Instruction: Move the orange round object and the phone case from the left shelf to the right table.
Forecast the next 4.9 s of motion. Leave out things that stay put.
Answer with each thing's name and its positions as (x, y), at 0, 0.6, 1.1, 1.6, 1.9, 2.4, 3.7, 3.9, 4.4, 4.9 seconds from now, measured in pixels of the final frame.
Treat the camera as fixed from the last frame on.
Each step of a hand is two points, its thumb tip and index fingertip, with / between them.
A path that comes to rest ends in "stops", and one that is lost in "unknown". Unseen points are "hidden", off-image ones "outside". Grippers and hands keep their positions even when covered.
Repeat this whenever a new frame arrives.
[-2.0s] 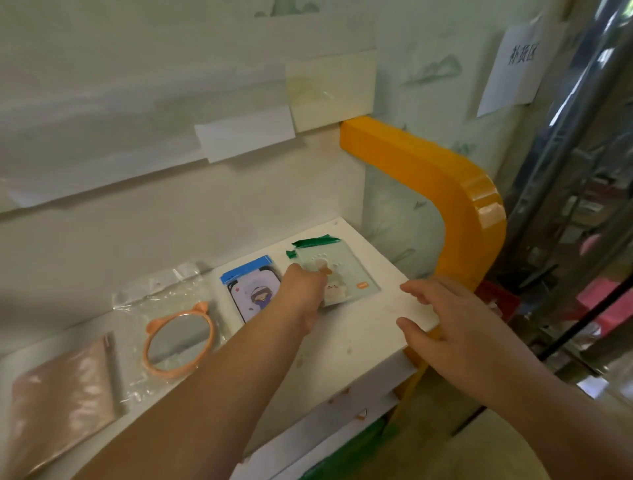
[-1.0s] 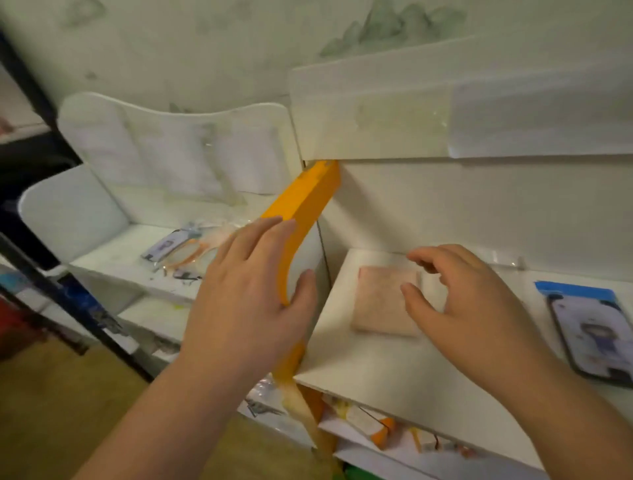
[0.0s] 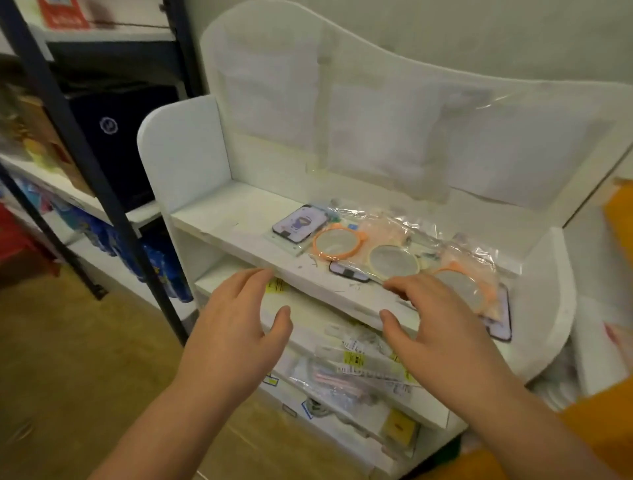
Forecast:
orange round mirror with ears: (336, 242) (336, 242) (335, 230) (345, 207) (353, 233) (379, 244) hidden hidden outside outside
purple cartoon phone case: (301, 223) (301, 223) (301, 223) (300, 223) (287, 213) (306, 208) outside outside outside outside
left hand: (289, 304)/(275, 260) (261, 223)/(255, 196) (276, 219)/(281, 204) (299, 233)/(294, 212) (288, 209)/(286, 209) (298, 206)/(310, 202) outside outside outside outside
right hand: (380, 313)/(375, 281) (316, 258)/(318, 247) (329, 258)/(325, 234) (340, 195)/(349, 193) (354, 235)/(359, 232) (382, 241)/(407, 238) unknown

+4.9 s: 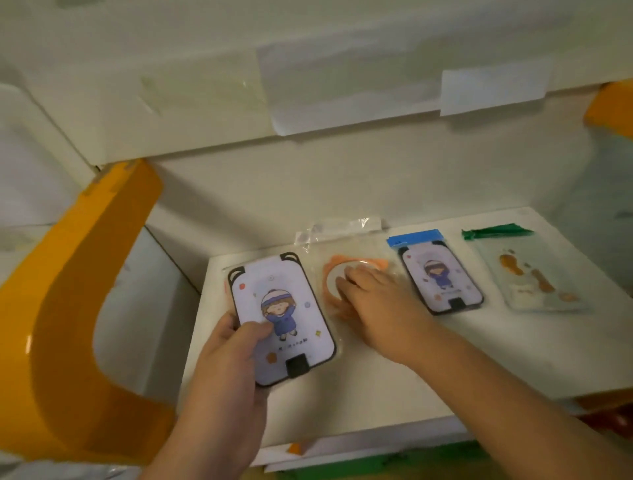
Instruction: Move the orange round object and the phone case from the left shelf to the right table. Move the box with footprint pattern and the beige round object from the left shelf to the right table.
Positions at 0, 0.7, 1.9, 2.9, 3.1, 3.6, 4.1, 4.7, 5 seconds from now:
purple cartoon phone case: (282, 318) (386, 281) (442, 274) stops
left hand: (272, 324)/(278, 292) (378, 299)/(385, 264) (368, 287)/(338, 244) outside outside outside outside outside outside
right hand: (353, 315)/(336, 277) (487, 279)/(480, 250) (455, 274)/(444, 248) outside outside outside outside outside outside

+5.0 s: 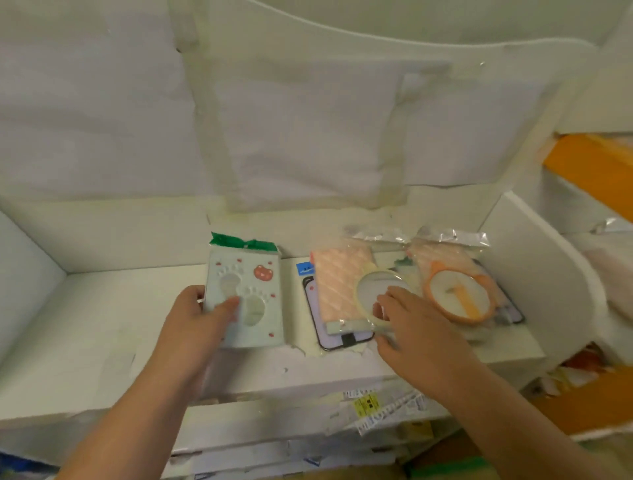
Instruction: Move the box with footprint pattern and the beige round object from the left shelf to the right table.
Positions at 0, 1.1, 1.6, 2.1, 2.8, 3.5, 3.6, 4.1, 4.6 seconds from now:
pale green footprint box with red bear: (244, 295) (349, 293) (462, 295) outside outside outside outside outside outside
beige round mirror with ears: (384, 295) (508, 310) outside outside outside outside outside outside outside
left hand: (236, 297)/(227, 295) (341, 296)/(343, 283) (482, 304)/(487, 284) outside outside outside outside outside outside
right hand: (378, 335)/(374, 317) (528, 323)/(526, 300) outside outside outside outside outside outside outside

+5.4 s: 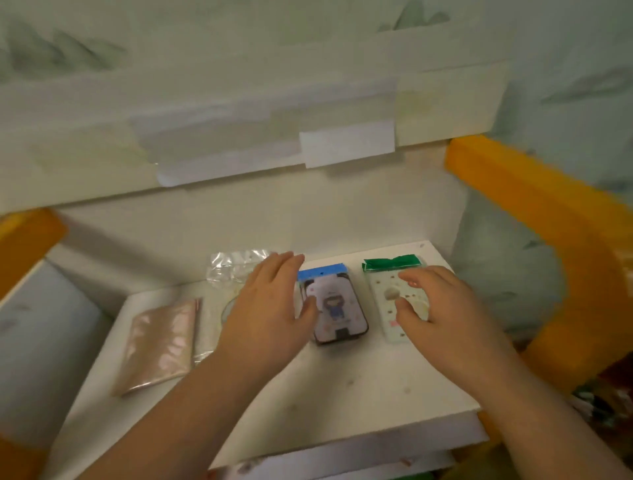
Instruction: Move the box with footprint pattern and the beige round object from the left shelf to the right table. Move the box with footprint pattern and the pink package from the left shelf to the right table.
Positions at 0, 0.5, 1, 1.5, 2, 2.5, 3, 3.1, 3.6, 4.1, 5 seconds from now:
left hand: (312, 297)/(301, 253) outside outside outside outside outside outside outside outside outside outside
right hand: (400, 296)/(396, 269) (121, 329)/(125, 296) outside outside outside outside outside outside outside outside unknown

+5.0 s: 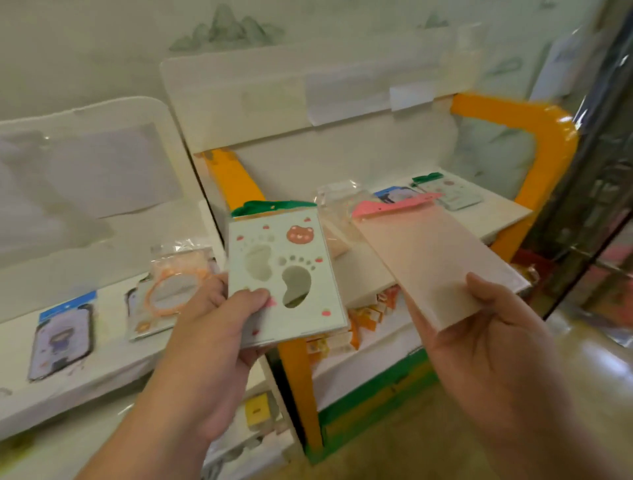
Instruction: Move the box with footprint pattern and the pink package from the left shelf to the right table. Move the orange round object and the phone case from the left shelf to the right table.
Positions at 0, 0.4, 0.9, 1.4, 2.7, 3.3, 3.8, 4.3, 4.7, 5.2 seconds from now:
pink quilted package: (435, 261) (484, 254) (417, 198) (324, 206) (296, 241) stops
pale green footprint box with red bear: (285, 274) (361, 270) (332, 231) (310, 207) (428, 187) (447, 189) stops
left hand: (268, 292)/(270, 268) (358, 272)/(352, 257) (332, 229)/(322, 216) (318, 199)/(308, 187) (436, 184)/(432, 180) (442, 170)/(440, 155) (389, 178)/(365, 163) (239, 265)/(196, 244) (46, 423)/outside (47, 370)/(8, 354)
right hand: (467, 271)/(461, 239) (505, 260)/(502, 241) (426, 207)/(424, 196) (326, 224)/(308, 203) (496, 180)/(494, 163) (501, 172)/(495, 158) (410, 182)/(399, 171) (309, 234)/(286, 218) (141, 346)/(110, 320) (99, 339)/(87, 319)

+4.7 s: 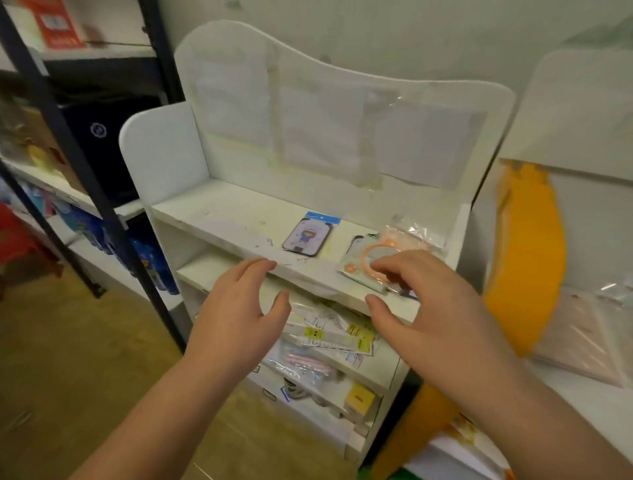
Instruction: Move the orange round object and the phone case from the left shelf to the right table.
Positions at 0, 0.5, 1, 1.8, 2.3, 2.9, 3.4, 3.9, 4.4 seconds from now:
purple cartoon phone case: (308, 236) (308, 236) (308, 236) (306, 221) (301, 210) (317, 201) (342, 201) (490, 300) outside
orange round mirror with ears: (385, 258) (385, 258) (385, 258) (383, 257) (386, 252) (394, 246) (504, 320) outside outside
left hand: (287, 288)/(276, 254) (299, 253)/(291, 228) (326, 247)/(309, 230) (309, 216)/(304, 218) (299, 208)/(301, 209) (313, 199)/(321, 196) (338, 197)/(349, 191) (484, 297)/(502, 282) outside
right hand: (366, 298)/(362, 261) (333, 259)/(336, 240) (348, 249)/(351, 237) (348, 258)/(373, 259) (365, 261)/(368, 254) (385, 231)/(398, 228) unknown

